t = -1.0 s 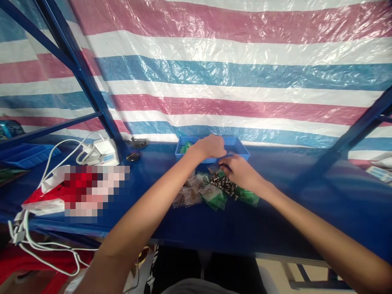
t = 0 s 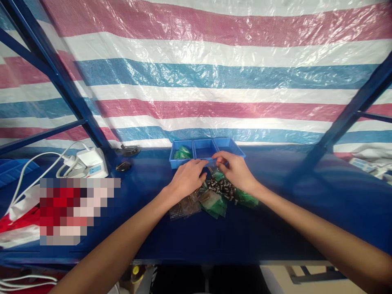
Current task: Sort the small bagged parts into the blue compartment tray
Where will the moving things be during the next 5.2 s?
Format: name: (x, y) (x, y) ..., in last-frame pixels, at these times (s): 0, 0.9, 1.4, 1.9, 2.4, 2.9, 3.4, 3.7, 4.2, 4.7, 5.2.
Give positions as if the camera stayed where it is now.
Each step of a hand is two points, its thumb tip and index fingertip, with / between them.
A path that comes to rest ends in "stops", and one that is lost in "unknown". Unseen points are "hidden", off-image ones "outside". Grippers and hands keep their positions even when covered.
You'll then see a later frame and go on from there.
small clear zip bag of parts: (211, 163) (210, 166) (211, 161) (211, 159) (212, 158) (212, 161) (227, 146) (226, 154) stops
left hand: (206, 173)/(210, 163) (208, 164)/(208, 168) (207, 167)/(209, 159) (207, 163)/(210, 163) (202, 161)/(207, 152) (209, 165)/(211, 164) (203, 161)/(208, 154) (203, 163)/(209, 161) (204, 168)/(209, 167) (207, 172)/(209, 171) (208, 172)/(208, 171)
right hand: (220, 164)/(213, 161) (216, 168)/(213, 169) (214, 161)/(216, 169) (215, 162)/(213, 160) (216, 160)/(218, 157) (214, 164)/(213, 162) (230, 144)/(231, 144) (227, 157)/(225, 159) (214, 175)/(209, 177) (213, 172)/(214, 174) (212, 170)/(212, 172)

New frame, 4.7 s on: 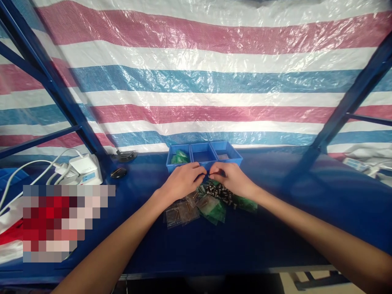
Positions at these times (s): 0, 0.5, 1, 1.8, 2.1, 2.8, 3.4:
small black connector: (208, 174) (208, 174) (208, 171) (210, 170) (211, 170) (208, 169) (210, 160)
left hand: (204, 176)/(206, 175) (206, 176)/(205, 175) (206, 174)/(205, 177) (209, 173)/(208, 170) (208, 172)/(213, 170) (209, 171)/(210, 169) (201, 167)/(204, 165)
right hand: (211, 176)/(211, 178) (209, 174)/(209, 176) (208, 173)/(207, 172) (210, 172)/(209, 174) (211, 173)/(212, 177) (209, 171)/(205, 172) (212, 160)/(211, 162)

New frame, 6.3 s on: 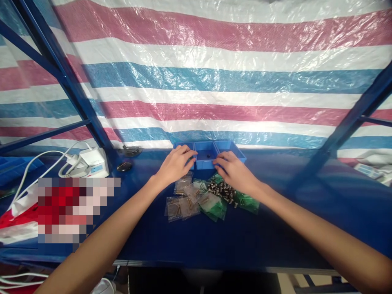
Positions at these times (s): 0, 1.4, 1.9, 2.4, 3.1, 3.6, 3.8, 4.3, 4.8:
small clear zip bag of pins: (191, 190) (191, 190) (191, 190) (191, 190) (193, 190) (200, 174) (206, 167) stops
left hand: (195, 157)/(198, 154) (197, 161)/(201, 160) (197, 161)/(201, 159) (199, 174)/(200, 174) (199, 186)/(195, 185) (207, 165)/(202, 166) (207, 170)/(210, 161) (209, 171)/(210, 168) (208, 167)/(207, 163)
right hand: (217, 166)/(214, 166) (224, 158)/(220, 161) (224, 161)/(220, 161) (210, 177)/(209, 181) (210, 178)/(208, 184) (207, 173)/(207, 178) (212, 167)/(213, 173) (213, 166)/(212, 169) (211, 168)/(211, 173)

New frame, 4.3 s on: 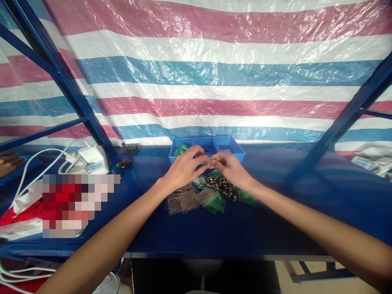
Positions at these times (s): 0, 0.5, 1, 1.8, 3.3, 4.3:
small clear zip bag of pins: (208, 163) (207, 164) (208, 160) (229, 146) (226, 150) (226, 150)
small green zip bag: (200, 182) (200, 182) (200, 182) (200, 182) (202, 167) (205, 158)
left hand: (207, 166)/(208, 163) (207, 162)/(206, 159) (205, 163)/(208, 160) (201, 161)/(204, 160) (203, 168)/(202, 161) (199, 160)/(204, 159)
right hand: (212, 161)/(210, 164) (210, 163)/(210, 168) (210, 159)/(210, 165) (233, 144)/(228, 143) (211, 167)/(210, 171) (210, 158)/(209, 166)

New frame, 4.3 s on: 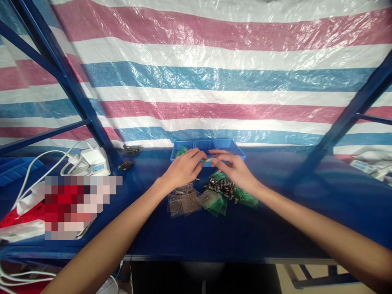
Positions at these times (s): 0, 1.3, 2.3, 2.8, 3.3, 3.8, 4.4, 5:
small green zip bag: (207, 160) (208, 156) (204, 151) (185, 152) stops
small black connector: hidden (201, 183) (201, 183) (201, 183) (201, 183) (203, 177) (210, 167) (209, 164)
left hand: (201, 162)/(206, 161) (204, 157)/(206, 157) (200, 156)/(202, 146) (180, 151)/(182, 146) (203, 178)/(206, 171) (204, 180)/(203, 176) (212, 171)/(207, 167) (210, 166)/(212, 165)
right hand: (212, 161)/(211, 168) (209, 165)/(209, 159) (212, 162)/(209, 159) (212, 167)/(208, 166) (212, 173)/(209, 176) (211, 172)/(209, 176) (210, 167)/(209, 173) (210, 164)/(210, 167)

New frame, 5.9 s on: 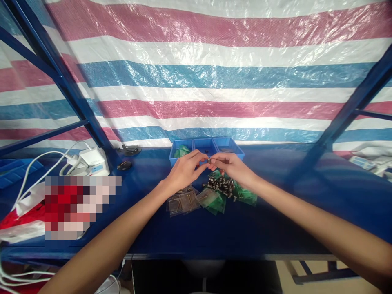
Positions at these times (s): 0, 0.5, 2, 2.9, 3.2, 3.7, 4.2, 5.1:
small black connector: (209, 161) (209, 160) (208, 150) stops
clear zip bag of brass pins: (183, 179) (183, 179) (183, 179) (184, 181) (188, 177) (196, 177) (202, 174) (201, 175)
clear zip bag of brass pins: (175, 205) (175, 205) (175, 205) (175, 205) (175, 205) (175, 205) (175, 205) (190, 179)
left hand: (208, 164)/(209, 161) (205, 160)/(210, 160) (194, 153)/(200, 151) (190, 179)/(187, 178) (189, 190)/(194, 169) (195, 189)/(203, 174) (194, 183)/(198, 165) (194, 173)/(198, 169)
right hand: (210, 161)/(209, 167) (209, 164)/(209, 169) (213, 150)/(208, 150) (210, 174)/(203, 177) (218, 174)/(213, 171) (224, 194)/(212, 179) (215, 176)/(211, 173) (209, 172)/(205, 175)

